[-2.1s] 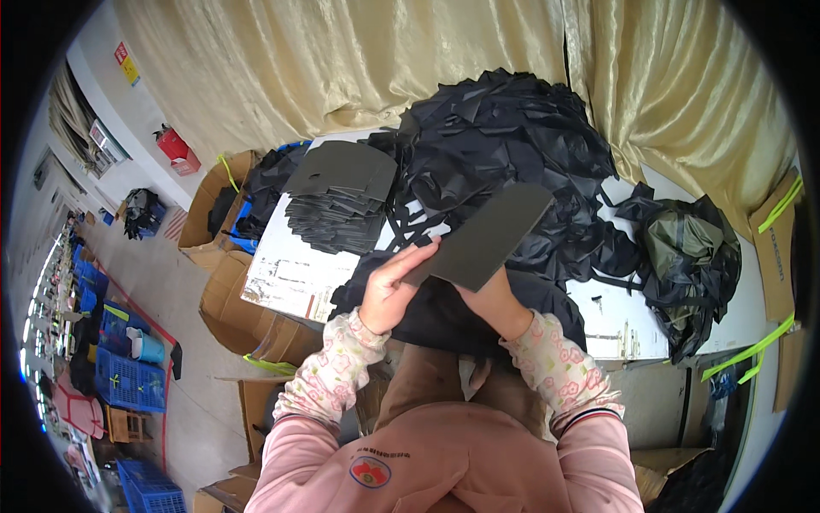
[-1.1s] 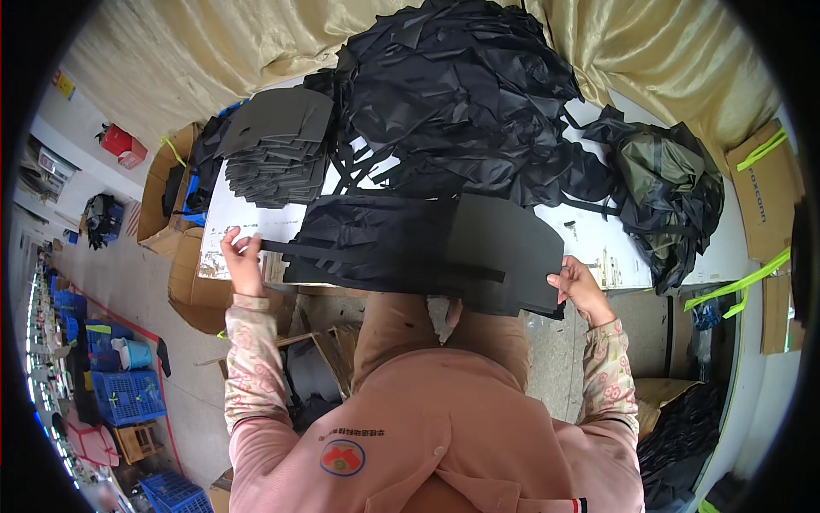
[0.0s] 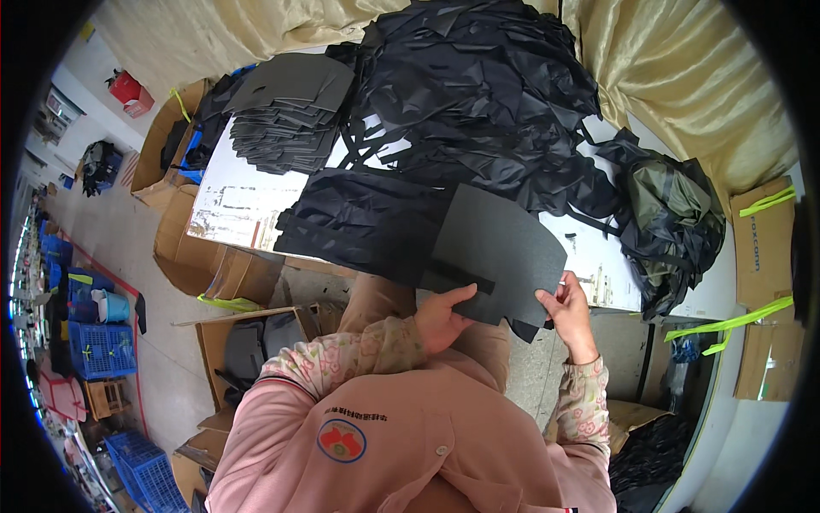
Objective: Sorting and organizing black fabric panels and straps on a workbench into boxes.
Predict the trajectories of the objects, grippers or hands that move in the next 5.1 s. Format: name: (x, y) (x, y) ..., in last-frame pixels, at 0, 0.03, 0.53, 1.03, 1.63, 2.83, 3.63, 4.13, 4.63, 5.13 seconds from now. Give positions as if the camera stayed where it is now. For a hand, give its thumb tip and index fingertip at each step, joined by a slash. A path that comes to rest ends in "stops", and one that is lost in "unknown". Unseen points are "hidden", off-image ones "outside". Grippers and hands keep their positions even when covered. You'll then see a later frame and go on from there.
grey foam panel with black strap: (495, 256) (495, 256) (513, 245) (522, 273) (522, 273) (522, 273) (522, 273) (522, 273) hidden hidden
long black fabric panel: hidden hidden (491, 171) (486, 166) (408, 176) (419, 246) (406, 215) (424, 164) (424, 231) (374, 228)
left hand: (475, 285)/(487, 281) (474, 284)/(487, 280) (473, 334)/(500, 301) (467, 301)/(487, 248) (394, 122)/(399, 114) (431, 204)/(459, 170) (350, 231)/(369, 212) (258, 177)/(265, 165) (305, 237)/(311, 215) (377, 268)/(381, 255)
right hand: (539, 293)/(550, 279) (539, 292)/(550, 279) (562, 232)/(567, 224) (511, 160)/(513, 154) (448, 201)/(447, 129) (446, 203)/(436, 176) (539, 168)/(557, 149) (589, 218)/(589, 210) (537, 305)/(540, 290) (396, 206)/(393, 205)

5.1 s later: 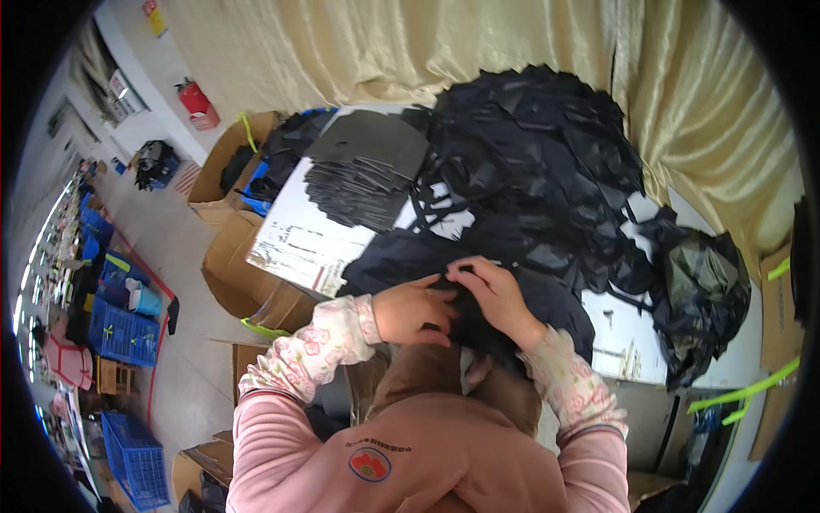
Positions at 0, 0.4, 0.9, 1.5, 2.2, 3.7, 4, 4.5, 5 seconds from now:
grey foam panel with black strap: (372, 139) (373, 141) (481, 208) (516, 259) (554, 331) (550, 331) (557, 332) (560, 359) (560, 359)
left hand: (439, 332)/(444, 320) (341, 178)/(343, 148) (423, 249)/(430, 210) (432, 274)/(473, 248) (338, 253)/(334, 246) (515, 417)/(529, 402) (505, 393)/(544, 362) (529, 256)/(534, 232) (515, 274)/(523, 265)
right hand: (465, 279)/(461, 277) (471, 304)/(467, 302) (463, 261)/(468, 265) (550, 302)/(544, 265) (581, 353)/(587, 339) (587, 354)/(595, 344) (594, 296)/(603, 293) (591, 227)/(594, 227) (583, 257)/(593, 258)

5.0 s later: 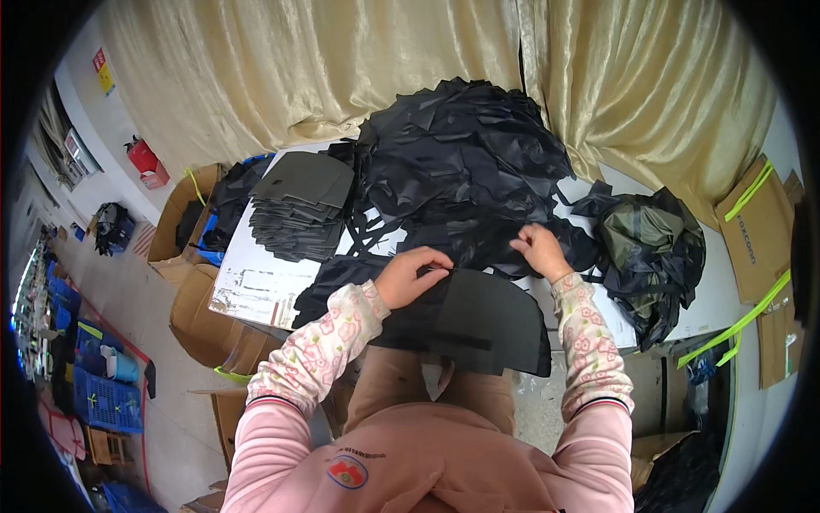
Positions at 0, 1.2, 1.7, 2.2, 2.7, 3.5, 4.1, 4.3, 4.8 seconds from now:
long black fabric panel: (474, 244) (410, 281) (443, 284) (465, 297) (424, 281) (415, 315) (394, 306) stops
grey foam panel with black strap: (305, 180) (305, 180) (305, 180) (305, 180) (305, 180) (305, 180) (305, 180) (310, 182) (339, 178)
left hand: (444, 274)/(450, 264) (338, 299)/(345, 294) (362, 281)/(366, 272) (387, 317)/(399, 308) (315, 284)/(306, 281) (300, 303)/(309, 295) (332, 225)/(343, 198) (279, 217)/(281, 182) (300, 221)/(305, 197)
right hand: (515, 247)/(525, 246) (525, 219)/(533, 208) (562, 221)/(555, 214) (577, 182)/(566, 168) (577, 303)/(564, 298) (492, 383)/(481, 347) (394, 286)/(388, 259) (396, 295)/(388, 284) (403, 275)/(406, 272)

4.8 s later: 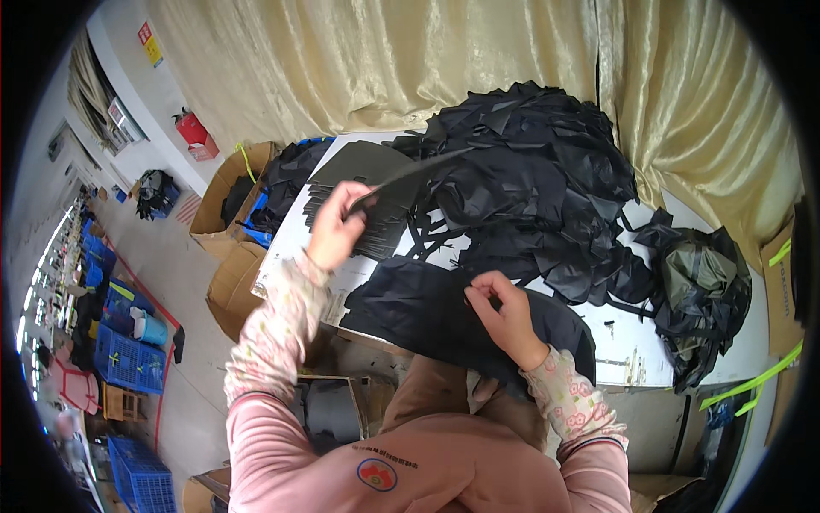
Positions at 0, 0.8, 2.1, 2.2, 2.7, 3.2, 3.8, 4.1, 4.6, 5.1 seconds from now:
grey foam panel with black strap: (407, 180) (493, 275) (543, 349) (541, 351) (549, 353) (547, 347) stops
left hand: (362, 223)/(370, 198) (414, 298)/(459, 275) (519, 373)/(535, 377) (523, 369)/(534, 365) (517, 386)/(529, 392) (516, 403)/(549, 370) (533, 401)/(556, 366) (545, 397)/(563, 361) (541, 397)/(559, 361) (524, 400)/(546, 362)
right hand: (469, 295)/(473, 292) (540, 329)/(526, 287) (593, 373)/(588, 362) (589, 376)/(587, 366) (592, 376)/(594, 370) (599, 359)/(592, 363) (620, 346)/(601, 353) (618, 336)/(598, 346) (589, 338)/(576, 347) (622, 345)/(594, 344)

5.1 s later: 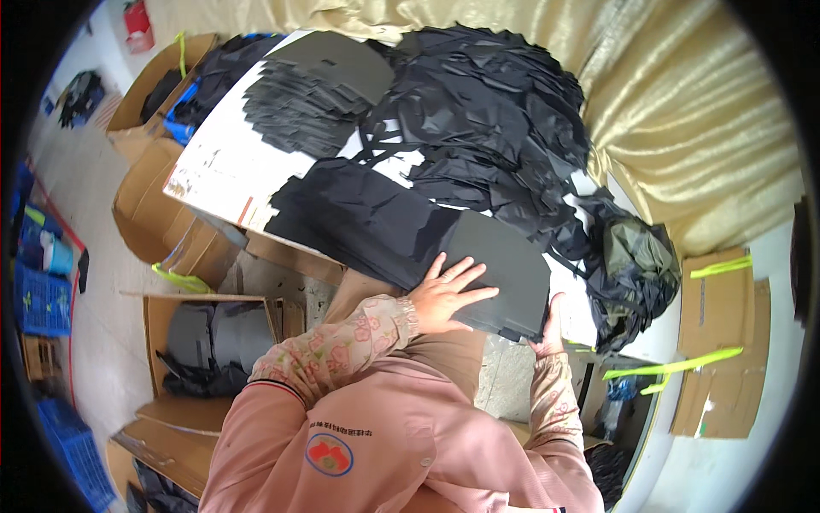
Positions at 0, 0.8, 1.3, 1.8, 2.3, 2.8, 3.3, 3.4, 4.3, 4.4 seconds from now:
stack of black fabric and foam panels: (420, 246) (421, 255) (428, 299) (237, 283) (179, 381) (231, 360) (228, 350) stops
left hand: (466, 331)/(497, 293) (433, 356)/(449, 336) (366, 271)/(375, 265) (193, 312)/(190, 297) (182, 398)/(183, 405) (204, 381)/(220, 385) (214, 357)/(221, 353) (212, 346)/(218, 343) (193, 339)/(181, 342) (192, 344)/(183, 353)
right hand: (562, 293)/(531, 288) (541, 304)/(535, 293) (567, 349)/(577, 326) (391, 255)/(410, 180) (188, 347)/(173, 301) (199, 322)/(188, 303) (312, 299)/(303, 285) (330, 294)/(320, 280) (390, 270)/(390, 231) (393, 270)/(393, 231)

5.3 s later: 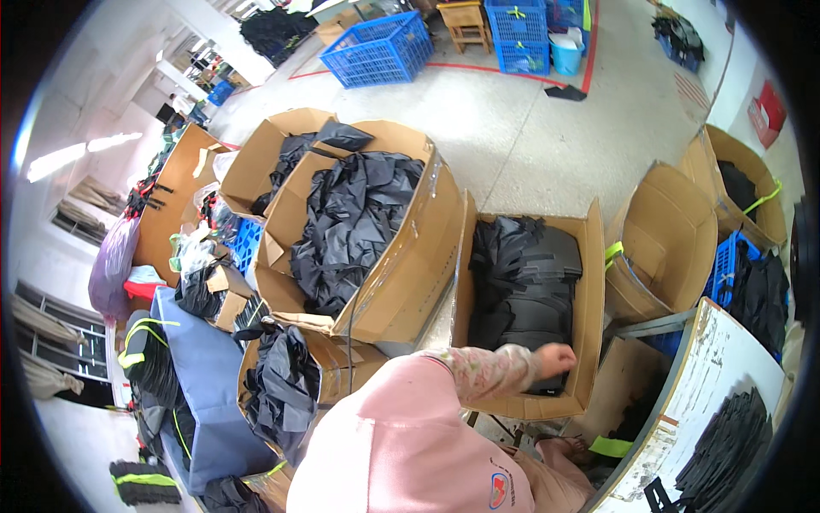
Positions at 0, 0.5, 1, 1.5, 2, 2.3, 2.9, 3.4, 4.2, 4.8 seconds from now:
left hand: (586, 373)/(585, 373) (586, 503)/(588, 501) outside outside outside outside outside outside (647, 467)/(645, 480) outside

